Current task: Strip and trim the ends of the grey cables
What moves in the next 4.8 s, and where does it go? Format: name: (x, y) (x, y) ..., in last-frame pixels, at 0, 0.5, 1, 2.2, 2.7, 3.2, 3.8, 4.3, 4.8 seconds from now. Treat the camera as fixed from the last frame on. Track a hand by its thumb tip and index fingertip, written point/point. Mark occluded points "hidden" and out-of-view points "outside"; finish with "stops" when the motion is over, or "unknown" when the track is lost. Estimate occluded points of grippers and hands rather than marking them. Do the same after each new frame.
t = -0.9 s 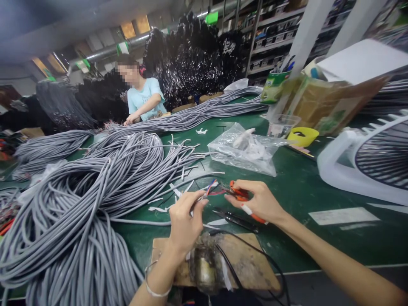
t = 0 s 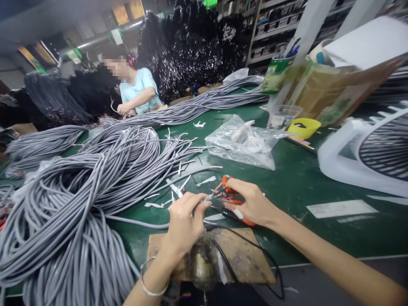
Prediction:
orange-handled scissors: (229, 195) (226, 200) (246, 198) hidden (265, 203) stops
grey cable: (207, 198) (208, 200) (206, 199) outside (160, 305) (160, 305) (160, 305) hidden hidden
grey cable: hidden hidden hidden hidden (83, 201) (213, 211) (196, 192) (196, 191) (191, 191)
thin metal pick: (235, 207) (235, 207) (235, 207) (235, 207) hidden hidden (210, 178) (216, 174) (217, 197)
left hand: (205, 200)/(210, 198) (203, 200)/(211, 200) (211, 200)/(212, 200) (130, 297)/(137, 301) (91, 200)/(92, 192) (215, 211)/(219, 205) (194, 194)/(199, 190) (194, 197)/(199, 191) (189, 196)/(194, 191)
right hand: (223, 198)/(228, 198) (219, 199)/(218, 201) (221, 199)/(232, 204) unknown

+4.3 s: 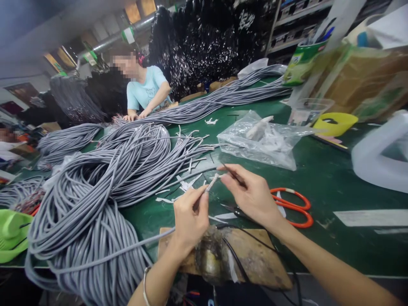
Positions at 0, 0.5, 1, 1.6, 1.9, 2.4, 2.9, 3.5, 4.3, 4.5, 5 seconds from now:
grey cable: (208, 188) (203, 188) (207, 190) (188, 183) (198, 185) (202, 189) (205, 192) (202, 191) (199, 187) (198, 186) (203, 188)
thin metal pick: (230, 172) (228, 194) (227, 194) (206, 216) (225, 193) (223, 195) (223, 202) (218, 195) (216, 192) (224, 193) (226, 195)
left hand: (205, 193)/(211, 188) (201, 192)/(206, 188) (203, 195)/(208, 187) (194, 188)/(198, 186) (198, 188)/(198, 185) (201, 191)/(202, 188) (203, 194)/(207, 195) (200, 194)/(204, 192) (196, 191)/(199, 186) (195, 190)/(198, 183) (198, 193)/(202, 186)
right hand: (220, 176)/(217, 180) (214, 188)/(220, 204) (212, 189)/(216, 206) (209, 217)/(208, 228) (215, 185)/(217, 197) (214, 188)/(216, 199) (213, 192)/(211, 201) (207, 187)/(208, 198) (204, 184)/(208, 197) (212, 184)/(213, 195) (213, 189)/(214, 199)

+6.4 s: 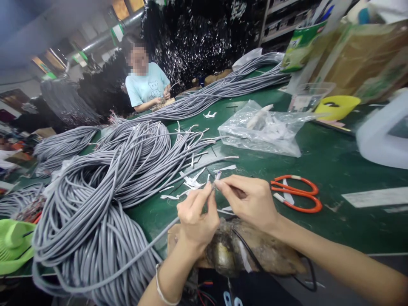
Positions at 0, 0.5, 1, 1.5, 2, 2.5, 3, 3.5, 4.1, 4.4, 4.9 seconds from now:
grey cable: (212, 184) (206, 182) (211, 185) (210, 185) (213, 185) (213, 184) (213, 185) (208, 184) (200, 182) (209, 182) (199, 182)
thin metal pick: (235, 190) (242, 179) (221, 183) (223, 179) (224, 180) (226, 176) (228, 184) (231, 193) (229, 189) (231, 188) (234, 189)
left hand: (208, 192)/(214, 186) (203, 185)/(208, 184) (208, 189)/(213, 188) (209, 187)/(213, 187) (210, 188)/(215, 187) (210, 188)/(215, 186) (210, 188)/(216, 187) (207, 189)/(211, 185) (200, 184)/(206, 189) (207, 189)/(211, 183) (199, 185)/(207, 188)
right hand: (218, 186)/(217, 195) (222, 171)/(226, 183) (221, 179)/(224, 183) (228, 173)/(228, 177) (224, 176)/(224, 180) (229, 173)/(227, 178) (220, 179)/(221, 186) (221, 180)/(219, 189) (218, 183)/(216, 191) (215, 181)/(215, 191) (220, 183)/(218, 189)

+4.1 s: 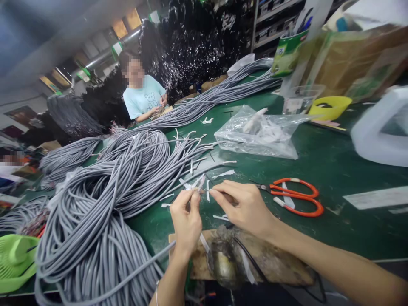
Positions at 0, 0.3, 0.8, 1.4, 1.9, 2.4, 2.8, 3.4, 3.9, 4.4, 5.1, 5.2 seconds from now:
grey cable: (197, 190) (205, 189) (196, 190) (205, 194) (201, 193) (204, 193) (208, 195) (193, 194) (191, 188) (196, 190) (195, 195) (195, 196)
thin metal pick: (224, 196) (227, 195) (229, 196) (212, 203) (226, 198) (226, 199) (227, 196) (217, 193) (209, 190) (215, 189) (218, 182) (217, 182)
left hand: (197, 192)/(204, 197) (204, 196)/(208, 190) (196, 192)/(205, 195) (202, 195)/(209, 197) (198, 194)/(206, 199) (201, 197)/(205, 192) (205, 199)/(211, 195) (187, 193)/(194, 194) (190, 192)/(193, 184) (197, 191)/(196, 185) (194, 190)/(198, 197) (193, 190)/(197, 198)
right hand: (214, 190)/(212, 198) (210, 188)/(212, 199) (215, 191)/(215, 196) (210, 203)/(210, 211) (214, 190)/(214, 196) (214, 191)/(216, 197) (210, 193)/(215, 206) (213, 214)/(219, 226) (196, 194)/(193, 189) (202, 191)/(198, 193) (202, 183)/(210, 193) (201, 182)/(210, 193)

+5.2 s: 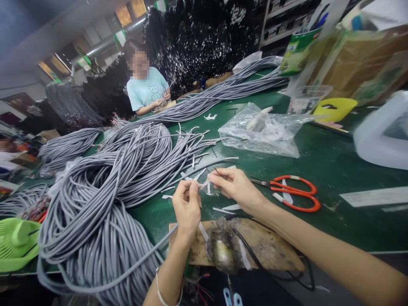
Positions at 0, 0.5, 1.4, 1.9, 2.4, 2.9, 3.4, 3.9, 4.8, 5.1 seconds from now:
grey cable: (198, 187) (203, 186) (207, 189) (203, 187) (204, 191) (193, 182) (203, 186) (203, 186) (205, 189) (208, 193)
thin metal pick: (221, 174) (235, 162) (226, 192) (222, 184) (224, 182) (216, 230) (227, 186) (228, 168) (235, 178) (236, 182)
left hand: (196, 181)/(199, 190) (204, 186)/(203, 190) (202, 193)/(208, 195) (199, 187)/(205, 194) (205, 187)/(204, 205) (194, 183)/(197, 192) (203, 190)/(204, 190) (201, 187)/(205, 195) (204, 188)/(205, 201) (210, 191)/(217, 197)
right hand: (205, 174)/(213, 185) (223, 168)/(220, 166) (216, 187)/(213, 197) (205, 187)/(206, 171) (206, 190)/(208, 194) (208, 211)/(208, 223) (211, 182)/(211, 186) (216, 175)/(213, 177) (214, 176)/(209, 181) (212, 184)/(219, 194)

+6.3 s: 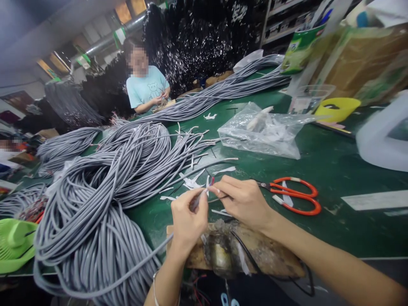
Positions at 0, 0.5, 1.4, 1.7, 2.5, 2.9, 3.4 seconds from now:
grey cable: (205, 191) (215, 202) (189, 211) (198, 214) (196, 182) (192, 184) (190, 200)
black thread snips: (267, 214) (267, 214) (221, 205) (210, 208) (225, 179) (218, 184) (216, 194)
thin metal pick: (211, 175) (232, 175) (251, 198) stops
left hand: (204, 194)/(208, 191) (203, 204)/(212, 200) (196, 207)/(197, 217) (201, 210)/(203, 228) (200, 181)/(205, 188) (198, 182)/(201, 186) (189, 182)/(191, 184)
right hand: (214, 187)/(217, 199) (226, 162)/(236, 180) (221, 199)/(217, 203) (212, 203)/(207, 211) (203, 174)/(214, 189) (200, 184)/(199, 189) (201, 186)/(202, 195)

